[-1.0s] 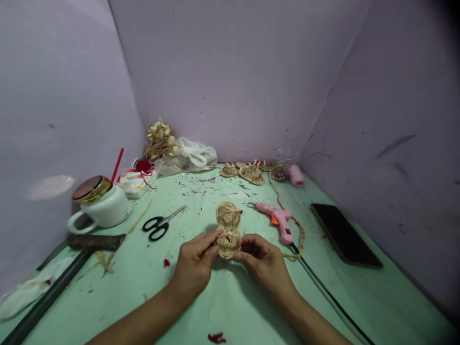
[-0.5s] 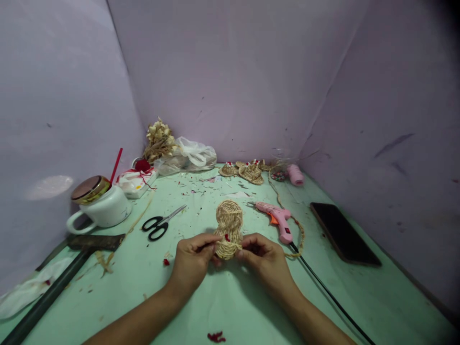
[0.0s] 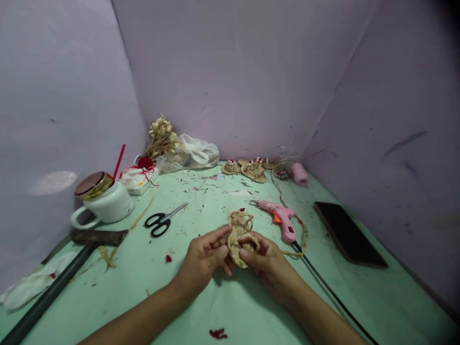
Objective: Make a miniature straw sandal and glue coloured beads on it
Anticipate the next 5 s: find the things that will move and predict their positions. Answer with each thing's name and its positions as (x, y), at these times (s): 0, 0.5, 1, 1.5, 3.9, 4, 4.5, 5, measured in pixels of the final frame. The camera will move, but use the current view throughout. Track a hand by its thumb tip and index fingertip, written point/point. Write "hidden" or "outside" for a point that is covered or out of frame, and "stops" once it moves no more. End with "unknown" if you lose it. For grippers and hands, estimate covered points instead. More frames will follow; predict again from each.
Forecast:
miniature woven straw sandal: (241, 239) (240, 248) (225, 252) (226, 251) (208, 237) (206, 237) (210, 241) (211, 242)
pink hot glue gun: (280, 216) (280, 216) (280, 216) (280, 216) hidden hidden (279, 245) (274, 248)
left hand: (234, 249)/(236, 232) (219, 251)/(230, 236) (224, 242)/(222, 253) (225, 241)/(221, 252) (210, 221)/(214, 227) (209, 222)/(214, 229) (212, 224)/(217, 233) (213, 225)/(217, 233)
right hand: (240, 254)/(239, 242) (252, 239)/(236, 247) (260, 224)/(251, 237) (246, 243)/(251, 235) unknown

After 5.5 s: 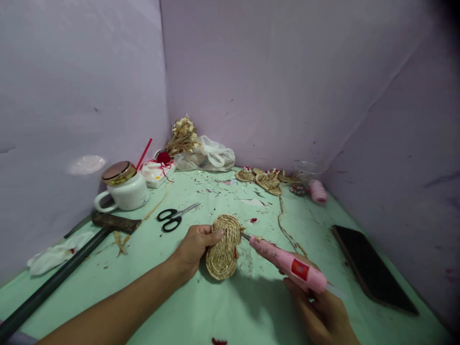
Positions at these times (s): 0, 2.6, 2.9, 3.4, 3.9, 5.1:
pink hot glue gun: (292, 265) (305, 263) (329, 240) (301, 257) (289, 261) (303, 257)
left hand: (230, 231)/(230, 241) (229, 236)/(222, 248) (224, 244)/(216, 253) (232, 229)/(223, 236) (234, 233)/(225, 241) (224, 236)/(214, 247)
right hand: (289, 283)/(276, 261) (299, 281)/(294, 272) (314, 256)/(312, 258) (302, 274)/(289, 273) (293, 278)/(295, 295) (304, 270)/(293, 270)

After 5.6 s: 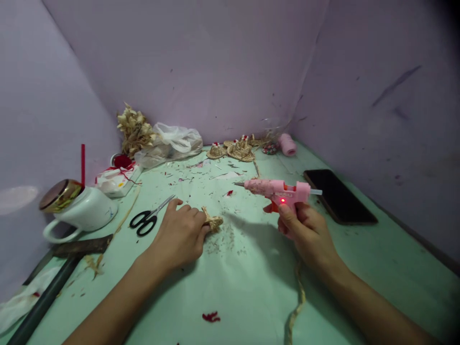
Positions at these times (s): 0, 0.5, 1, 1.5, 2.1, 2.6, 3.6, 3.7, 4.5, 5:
miniature woven straw sandal: (211, 222) (215, 223) (215, 223) (213, 225) (216, 222) (220, 223) (207, 219) (209, 220) (185, 232) (187, 249)
pink hot glue gun: (280, 194) (277, 194) (273, 195) (271, 195) (268, 196) (267, 196) (269, 201) (273, 200) (258, 193) (251, 192)
left hand: (206, 225)/(201, 232) (207, 228)/(205, 230) (206, 227)/(204, 230) (205, 226)/(202, 232) (206, 227)/(204, 231) (207, 230)/(207, 233) (204, 225)/(200, 227) (204, 227)/(199, 229) (189, 232)/(190, 230) (186, 250)/(193, 246)
right hand: (280, 203)/(272, 209) (275, 205)/(268, 205) (273, 206)/(265, 208) (270, 205)/(265, 208) (267, 206)/(261, 205) (266, 206)/(261, 207) (266, 210)/(262, 216) (270, 211)/(263, 217) (252, 205)/(255, 206) (205, 250)/(204, 231)

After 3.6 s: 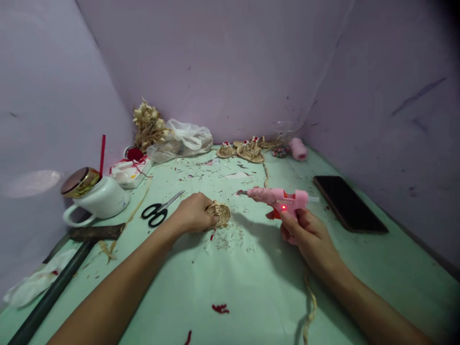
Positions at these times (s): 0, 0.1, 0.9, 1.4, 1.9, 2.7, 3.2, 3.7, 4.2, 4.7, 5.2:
miniature woven straw sandal: (218, 215) (220, 216) (199, 224) (201, 240) (222, 203) (220, 211) (225, 214) (242, 226) (218, 221) (223, 220) (226, 222)
pink hot glue gun: (281, 201) (285, 200) (269, 193) (262, 192) (262, 192) (262, 192) (262, 192) (262, 192) (262, 192) (270, 182) (263, 192)
left hand: (215, 220)/(210, 222) (215, 221)/(209, 224) (203, 224)/(203, 223) (200, 241)/(207, 238) (224, 197)/(230, 199) (227, 210)/(226, 203) (233, 216)/(231, 207) (223, 220)/(230, 199) (208, 220)/(205, 217) (220, 221)/(224, 203) (231, 201)/(231, 191)
right hand: (280, 209)/(273, 215) (284, 210)/(275, 216) (264, 204)/(266, 205) (219, 242)/(217, 225) (243, 224)/(231, 225) (238, 221)/(237, 225) (239, 211)/(246, 216) (239, 220)/(239, 228) (261, 203)/(271, 207) (265, 207)/(264, 200) (261, 212)/(258, 210)

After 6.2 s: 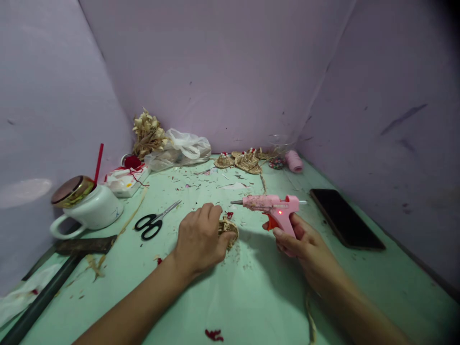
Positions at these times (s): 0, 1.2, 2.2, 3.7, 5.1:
miniature woven straw sandal: (226, 234) (215, 236) (216, 234) (221, 234) (220, 237)
pink hot glue gun: (276, 210) (266, 222) (266, 222) (265, 218) (265, 227)
left hand: (231, 232)/(222, 218) (214, 229)/(215, 228) (215, 228)/(215, 227) (215, 223)/(214, 228) (217, 226)/(215, 231)
right hand: (270, 227)/(273, 223) (266, 241)/(266, 232) (271, 238)/(266, 227) (268, 235)/(266, 231) (270, 242)/(263, 222)

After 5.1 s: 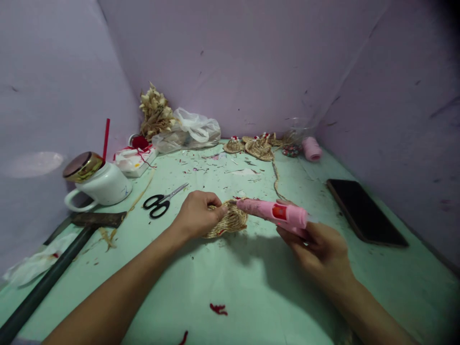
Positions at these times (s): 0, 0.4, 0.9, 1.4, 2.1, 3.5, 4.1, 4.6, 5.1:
miniature woven straw sandal: (227, 220) (226, 222) (223, 213) (231, 213) (225, 231) (242, 223) (247, 230) (226, 229) (235, 230)
pink hot glue gun: (277, 213) (272, 218) (306, 201) (286, 191) (293, 188) (292, 192) stops
left hand: (225, 209)/(222, 214) (224, 210)/(222, 215) (219, 207)/(217, 210) (230, 212)/(231, 203) (216, 230)/(216, 222) (232, 225)/(232, 224) (234, 234)/(234, 232) (227, 235)/(230, 227) (231, 245)/(232, 241)
right hand: (281, 229)/(274, 207) (281, 232)/(272, 209) (294, 218)/(294, 203) (285, 202)/(284, 198) (294, 196)/(295, 195) (253, 225)/(247, 219) (255, 229)/(249, 234) (257, 244)/(241, 232) (249, 246)/(239, 239)

